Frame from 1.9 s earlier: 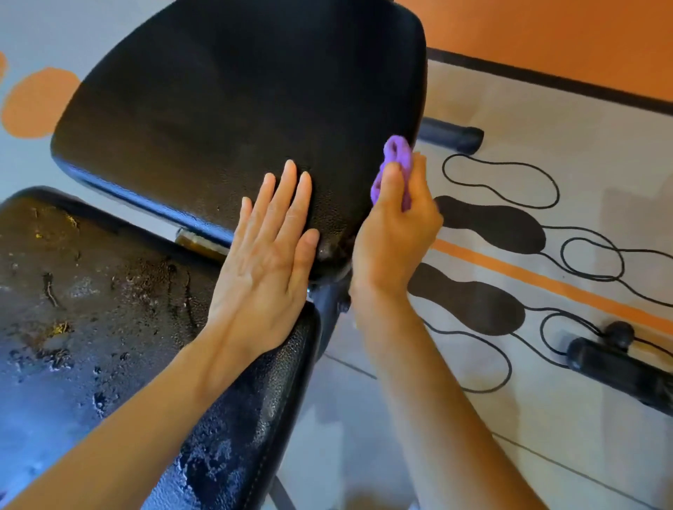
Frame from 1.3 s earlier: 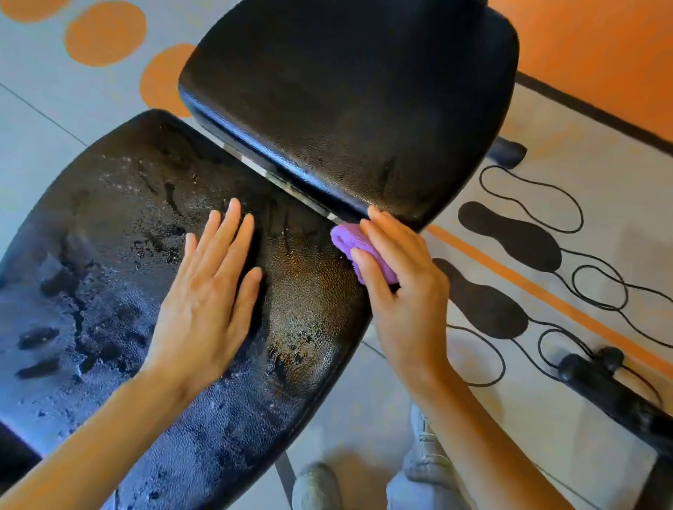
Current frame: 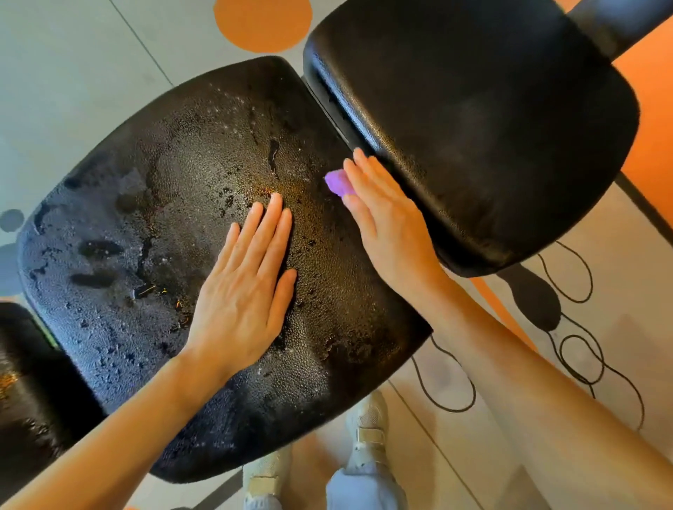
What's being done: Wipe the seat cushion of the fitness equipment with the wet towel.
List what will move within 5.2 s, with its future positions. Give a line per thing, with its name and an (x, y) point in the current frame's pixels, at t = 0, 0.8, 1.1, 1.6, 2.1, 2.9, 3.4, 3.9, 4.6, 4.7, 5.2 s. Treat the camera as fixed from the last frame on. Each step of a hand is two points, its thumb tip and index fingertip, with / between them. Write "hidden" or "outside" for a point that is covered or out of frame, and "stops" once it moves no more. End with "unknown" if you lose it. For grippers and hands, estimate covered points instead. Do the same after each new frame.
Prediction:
purple towel: (343, 184) (284, 113) (321, 149) (254, 54) (244, 86) (247, 144) (199, 76) (207, 62) (162, 93) (220, 60) (216, 73)
left hand: (293, 267)/(285, 208) (226, 211)/(198, 155) (224, 211)/(197, 156) (224, 213)/(197, 156) (225, 210)/(196, 156) (225, 210)/(192, 155) (218, 205)/(181, 151) (163, 224)/(114, 182) stops
right hand: (354, 197)/(352, 167) (297, 124)/(288, 93) (327, 157)/(321, 125) (262, 58)/(262, 32) (252, 108)/(242, 74) (254, 174)/(232, 136) (205, 98)/(193, 61) (207, 52)/(206, 65) (169, 99)/(161, 84) (227, 61)/(229, 45) (214, 77)/(208, 52)

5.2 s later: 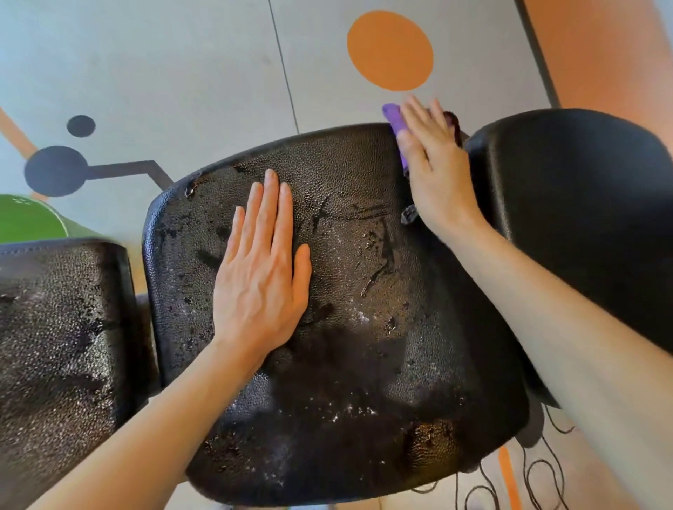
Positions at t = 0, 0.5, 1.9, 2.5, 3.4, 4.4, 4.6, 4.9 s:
purple towel: (401, 126) (399, 174) (373, 275) (382, 255) (407, 393) (475, 346) (474, 360) (461, 410)
left hand: (301, 242)/(278, 183) (302, 240)/(279, 182) (300, 241)/(277, 184) (285, 349)/(274, 290) stops
right hand: (402, 132)/(401, 105) (392, 202)/(398, 157) (359, 307)/(353, 260) (370, 286)/(374, 239) (391, 421)/(394, 367) (467, 368)/(479, 324) (471, 381)/(479, 336) (446, 434)/(463, 384)

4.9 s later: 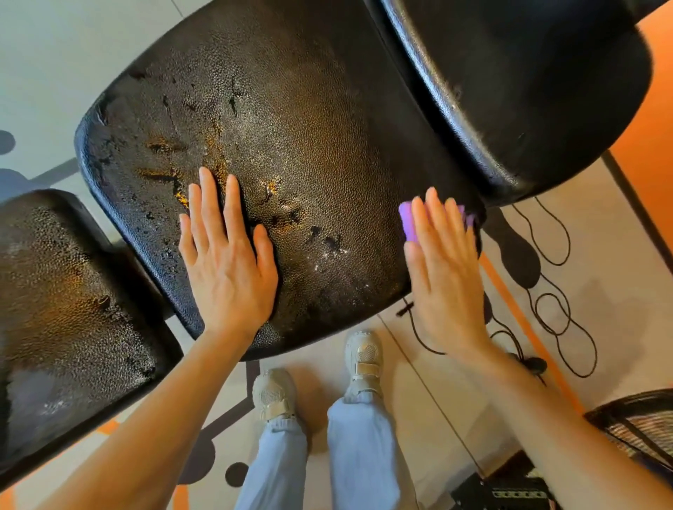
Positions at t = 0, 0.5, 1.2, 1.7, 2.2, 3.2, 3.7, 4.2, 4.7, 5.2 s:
purple towel: (423, 222) (401, 174) (292, 196) (319, 289) (297, 235) (169, 42) (217, 149) (185, 132) (96, 92) (122, 52)
left hand: (254, 226)/(223, 178) (246, 239)/(216, 189) (235, 268)/(204, 222) (235, 269)/(205, 221) (238, 269)/(208, 218) (177, 213)/(131, 166) (179, 216)/(133, 169) (180, 216)/(133, 169) (79, 222)/(12, 181) (87, 221)/(20, 182)
right hand: (415, 244)/(420, 202) (392, 195)/(400, 158) (285, 230)/(281, 185) (316, 317)/(299, 276) (299, 260)/(283, 219) (173, 80)/(157, 24) (225, 182)/(203, 135) (191, 164)/(167, 120) (103, 136)/(69, 95) (123, 82)/(100, 39)

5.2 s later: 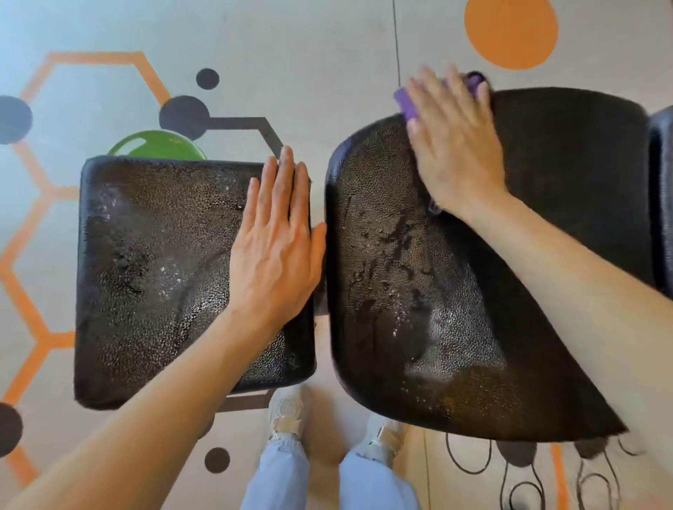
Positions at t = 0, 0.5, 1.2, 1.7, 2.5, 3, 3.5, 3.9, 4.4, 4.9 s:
purple towel: (428, 97) (361, 233) (361, 276) (384, 266) (422, 265) (442, 205) (427, 257) (382, 330) (393, 370) (428, 250)
left hand: (320, 216)/(293, 160) (317, 218)/(297, 162) (309, 220)/(298, 163) (329, 222)/(310, 166) (340, 276)/(347, 227) (338, 284)/(345, 234) (340, 285)/(343, 234) (334, 277)/(346, 233) (334, 279)/(346, 233) (344, 290)/(345, 235)
right hand: (414, 120)/(413, 77) (337, 267)/(330, 223) (335, 316)/(333, 269) (369, 296)/(371, 246) (402, 290)/(415, 242) (418, 229)/(437, 183) (408, 285)/(425, 238) (369, 363)/(371, 313) (381, 400)/(376, 350) (408, 282)/(426, 234)

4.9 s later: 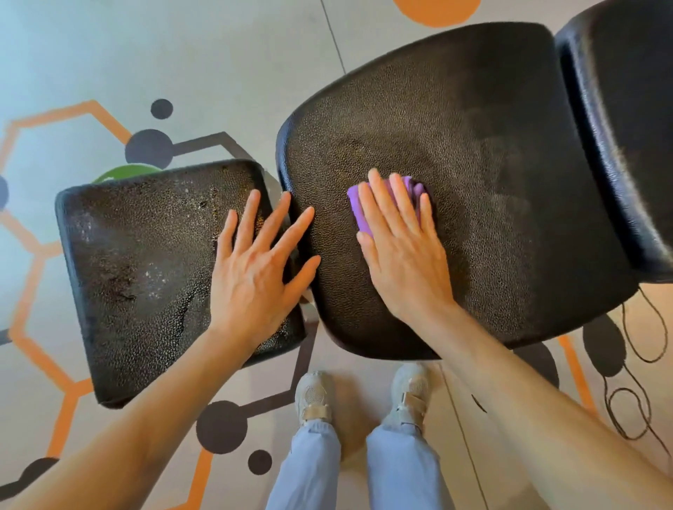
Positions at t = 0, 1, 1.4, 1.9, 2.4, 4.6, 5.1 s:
purple towel: (381, 202) (472, 285) (478, 309) (485, 304) (528, 361) hidden (442, 342)
left hand: (314, 256)/(304, 207) (407, 305)/(420, 261) (403, 302)/(420, 259) (409, 306)/(423, 262) (477, 341)/(522, 323) (370, 306)/(409, 274) (367, 303)/(406, 269)
right hand: (370, 234)/(376, 188) (456, 304)/(467, 263) (457, 325)/(469, 287) (454, 313)/(479, 288) (530, 367)/(547, 349) unknown

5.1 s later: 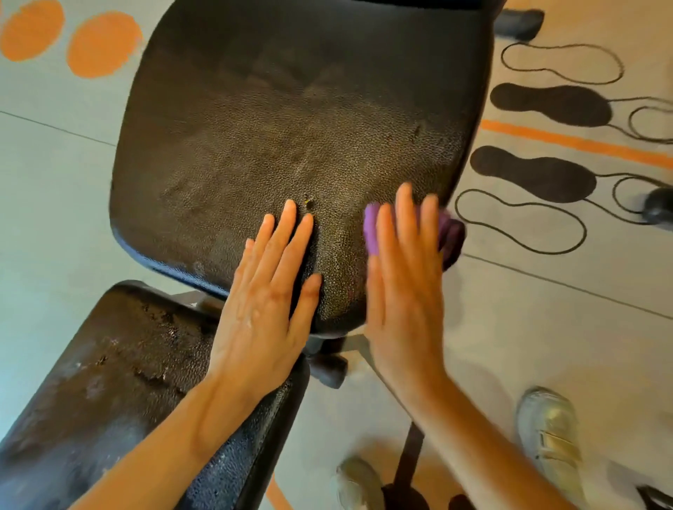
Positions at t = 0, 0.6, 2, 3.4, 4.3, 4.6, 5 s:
purple towel: (408, 229) (297, 305) (219, 363) (165, 347) (99, 322) (149, 350) (121, 343)
left hand: (314, 274)/(308, 213) (177, 424)/(146, 357) (145, 441)/(117, 382) (85, 431)/(68, 375) (97, 432)/(74, 375) (94, 433)/(74, 375) (90, 432)/(73, 374)
right hand: (380, 242)/(397, 191) (298, 333)/(260, 290) (236, 391)/(217, 348) (176, 371)/(150, 329) (107, 341)/(100, 299) (152, 385)/(140, 339) (127, 375)/(112, 338)

